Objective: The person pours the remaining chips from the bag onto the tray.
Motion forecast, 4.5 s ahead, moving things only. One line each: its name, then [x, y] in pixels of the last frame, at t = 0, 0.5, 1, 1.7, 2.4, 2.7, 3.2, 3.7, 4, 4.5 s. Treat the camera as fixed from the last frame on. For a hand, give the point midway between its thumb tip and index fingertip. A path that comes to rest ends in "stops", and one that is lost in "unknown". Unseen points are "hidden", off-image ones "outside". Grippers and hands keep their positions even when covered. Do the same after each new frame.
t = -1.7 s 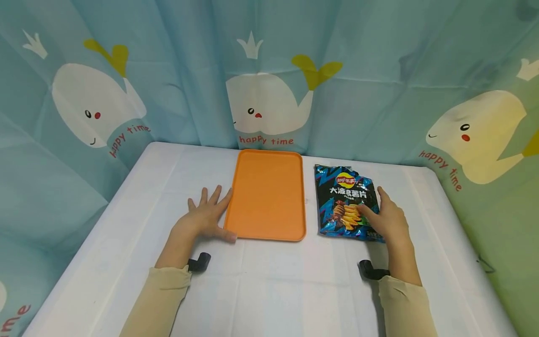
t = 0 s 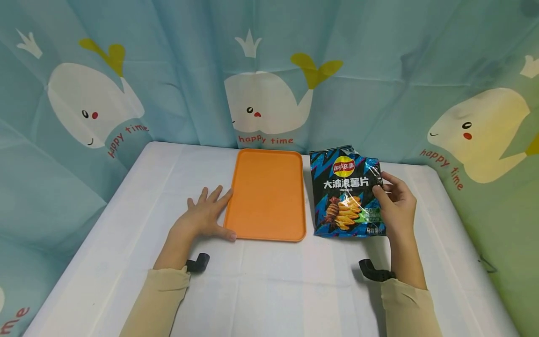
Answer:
blue and black chip bag: [347, 194] [343, 190] [335, 186] [323, 182] [316, 179] [314, 181] [309, 183] [308, 180] [310, 177] [312, 174]
right hand: [381, 178] [378, 176] [366, 168] [346, 162] [332, 157] [326, 158] [314, 158] [306, 154] [304, 149] [306, 144]

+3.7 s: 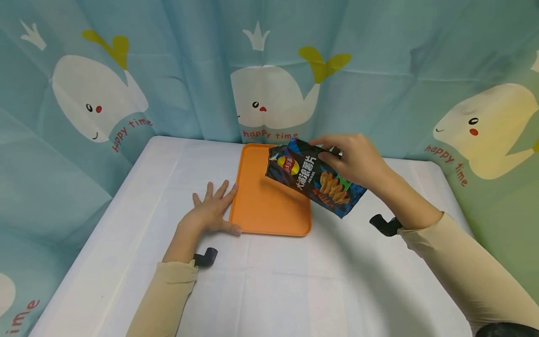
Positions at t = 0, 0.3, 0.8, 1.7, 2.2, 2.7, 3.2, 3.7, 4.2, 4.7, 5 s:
right hand: [314, 149] [312, 145] [314, 140] [309, 141] [304, 143] [304, 142] [303, 141] [302, 142] [302, 144] [305, 142] [305, 141]

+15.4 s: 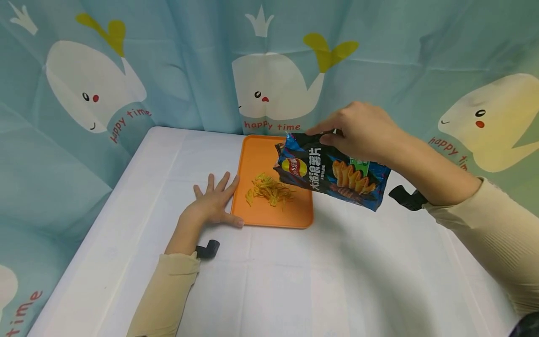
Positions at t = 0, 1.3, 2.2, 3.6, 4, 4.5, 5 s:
right hand: [315, 138] [311, 138] [313, 139] [306, 139] stops

